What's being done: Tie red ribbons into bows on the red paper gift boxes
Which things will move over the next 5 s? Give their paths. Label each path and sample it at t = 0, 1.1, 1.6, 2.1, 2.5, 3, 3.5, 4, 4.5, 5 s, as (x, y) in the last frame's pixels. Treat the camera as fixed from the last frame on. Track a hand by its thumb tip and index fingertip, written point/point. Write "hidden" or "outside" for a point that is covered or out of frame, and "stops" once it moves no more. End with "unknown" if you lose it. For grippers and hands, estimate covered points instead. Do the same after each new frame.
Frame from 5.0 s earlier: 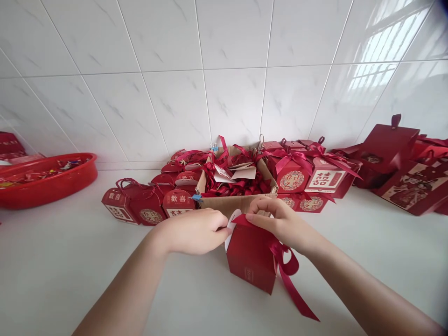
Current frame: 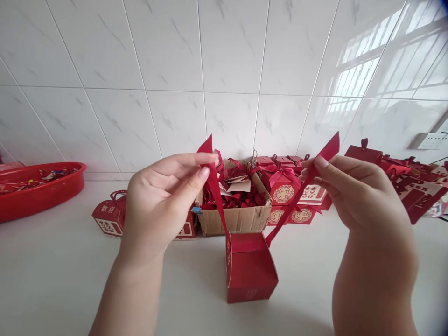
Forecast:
red paper gift box with petal flaps: (251, 268) (251, 274) (258, 285) stops
red satin ribbon: (248, 245) (251, 248) (257, 258) (258, 260) (258, 260) (258, 260) (256, 229) (255, 213) (254, 207) (262, 210)
left hand: (212, 171)/(214, 159) (213, 172)/(213, 152) (223, 181)/(225, 159) (226, 183)/(231, 161) (224, 186)/(230, 164) (226, 187)/(234, 163) (252, 192)/(240, 160) (261, 193)/(246, 170) (261, 193)/(257, 193) (269, 201)/(257, 201)
right hand: (318, 162)/(308, 173) (322, 163)/(318, 171) (316, 168)/(328, 166) (318, 170)/(336, 179) (317, 171)/(336, 178) (318, 170)/(337, 177) (287, 185)/(282, 176) (269, 208)/(268, 186) (263, 209)/(262, 174) (266, 204)/(258, 198)

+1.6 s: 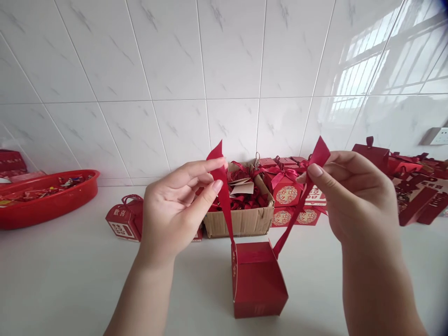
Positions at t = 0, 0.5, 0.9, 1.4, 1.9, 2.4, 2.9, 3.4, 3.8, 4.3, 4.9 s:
red satin ribbon: (254, 254) (255, 255) (255, 255) (255, 255) (254, 227) (254, 212) (252, 207) (260, 210) (258, 205) (253, 228) (246, 225)
left hand: (223, 183)/(224, 163) (225, 185)/(228, 165) (223, 188)/(227, 167) (225, 189)/(231, 167) (249, 193)/(238, 163) (258, 194)/(245, 172) (259, 194)/(255, 194) (266, 201)/(255, 201) (268, 214)/(266, 205) (255, 213)/(259, 214) (250, 197)/(249, 198)
right hand: (309, 169)/(322, 166) (312, 171)/(330, 179) (311, 171)/(329, 178) (312, 171)/(330, 177) (283, 185)/(278, 178) (267, 208)/(265, 187) (261, 209)/(259, 176) (263, 204)/(256, 198) (266, 197)/(262, 196) (272, 225)/(260, 234) (264, 220)/(254, 228)

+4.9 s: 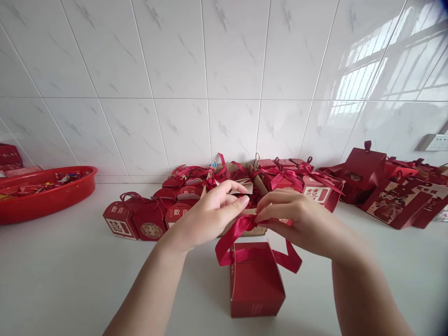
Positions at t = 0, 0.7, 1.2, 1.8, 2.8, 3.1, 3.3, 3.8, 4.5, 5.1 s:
red paper gift box with petal flaps: (256, 281) (256, 281) (256, 281) (261, 303) (256, 282) (257, 282) (254, 279) (249, 255) (243, 241) (247, 255)
red satin ribbon: (246, 224) (245, 221) (248, 205) (255, 230) (255, 262) (255, 264) (251, 261) (247, 241) (243, 232) (247, 243)
left hand: (250, 196)/(249, 198) (249, 194)/(247, 198) (240, 186)/(237, 182) (208, 231)/(215, 220) (194, 279)/(195, 268) (242, 277)/(234, 273) (240, 270)/(233, 272) (238, 249)/(234, 245) (234, 238)/(237, 243) (227, 240)/(217, 254)
right hand: (263, 220)/(253, 227) (263, 220)/(251, 222) (274, 212)/(264, 215) (323, 225)/(317, 223) (331, 268)/(327, 263) (276, 262)/(281, 274) (268, 263)/(268, 279) (261, 241)/(267, 253) (255, 234)/(270, 242) (269, 239)/(277, 259)

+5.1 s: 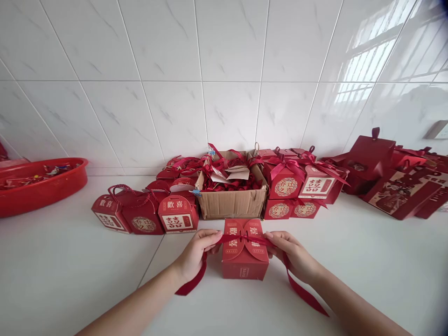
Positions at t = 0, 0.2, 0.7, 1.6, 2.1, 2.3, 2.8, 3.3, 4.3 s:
red paper gift box with petal flaps: (244, 249) (244, 247) (246, 249) (246, 253) (248, 255) (247, 257) (248, 259) (249, 259) (254, 258)
red satin ribbon: (244, 236) (244, 235) (245, 238) (246, 239) (247, 242) (247, 243) (246, 244) (249, 246) (250, 244)
left hand: (223, 234)/(213, 249) (223, 233)/(206, 250) (224, 233)/(224, 249) (227, 230)/(228, 244) (228, 229)/(233, 234) (228, 230)/(231, 238) (227, 229)/(230, 240) (225, 235)/(209, 247) (225, 234)/(204, 243)
right hand: (267, 232)/(275, 253) (267, 234)/(277, 254) (266, 235)/(277, 254) (267, 235)/(276, 256) (267, 234)/(274, 256) (267, 234)/(272, 255) (266, 234)/(273, 254) (274, 235)/(281, 256) (286, 239)/(300, 254)

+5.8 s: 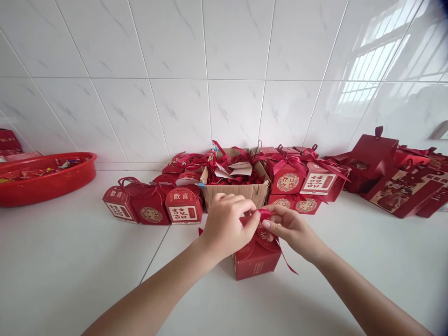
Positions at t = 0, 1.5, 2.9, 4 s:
red satin ribbon: (262, 218) (252, 227) (259, 221) (256, 228)
left hand: (258, 211)/(253, 221) (238, 227)/(228, 234) (256, 221)/(249, 223) (249, 224)/(248, 227)
right hand: (263, 222)/(261, 221) (256, 224)/(257, 233) (258, 224)/(260, 228) (254, 228)/(251, 236)

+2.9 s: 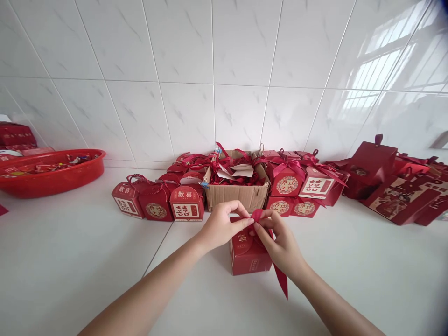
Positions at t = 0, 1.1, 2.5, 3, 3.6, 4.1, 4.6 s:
red paper gift box with petal flaps: (251, 247) (251, 250) (245, 257) (244, 255) (245, 256) (243, 252) (243, 252)
red satin ribbon: (258, 219) (255, 226) (250, 239) (251, 237) (248, 240) (237, 244) (241, 244)
left hand: (254, 219)/(248, 221) (249, 222)/(247, 225) (245, 237)/(247, 240) (240, 237)/(240, 245) (236, 232)/(234, 244) (230, 228)/(229, 237) (233, 228)/(232, 235)
right hand: (256, 222)/(259, 226) (253, 226)/(250, 234) (282, 222)/(280, 221) (265, 237)/(254, 226) (259, 240)/(254, 237) (264, 239)/(237, 249) (263, 236)/(236, 245)

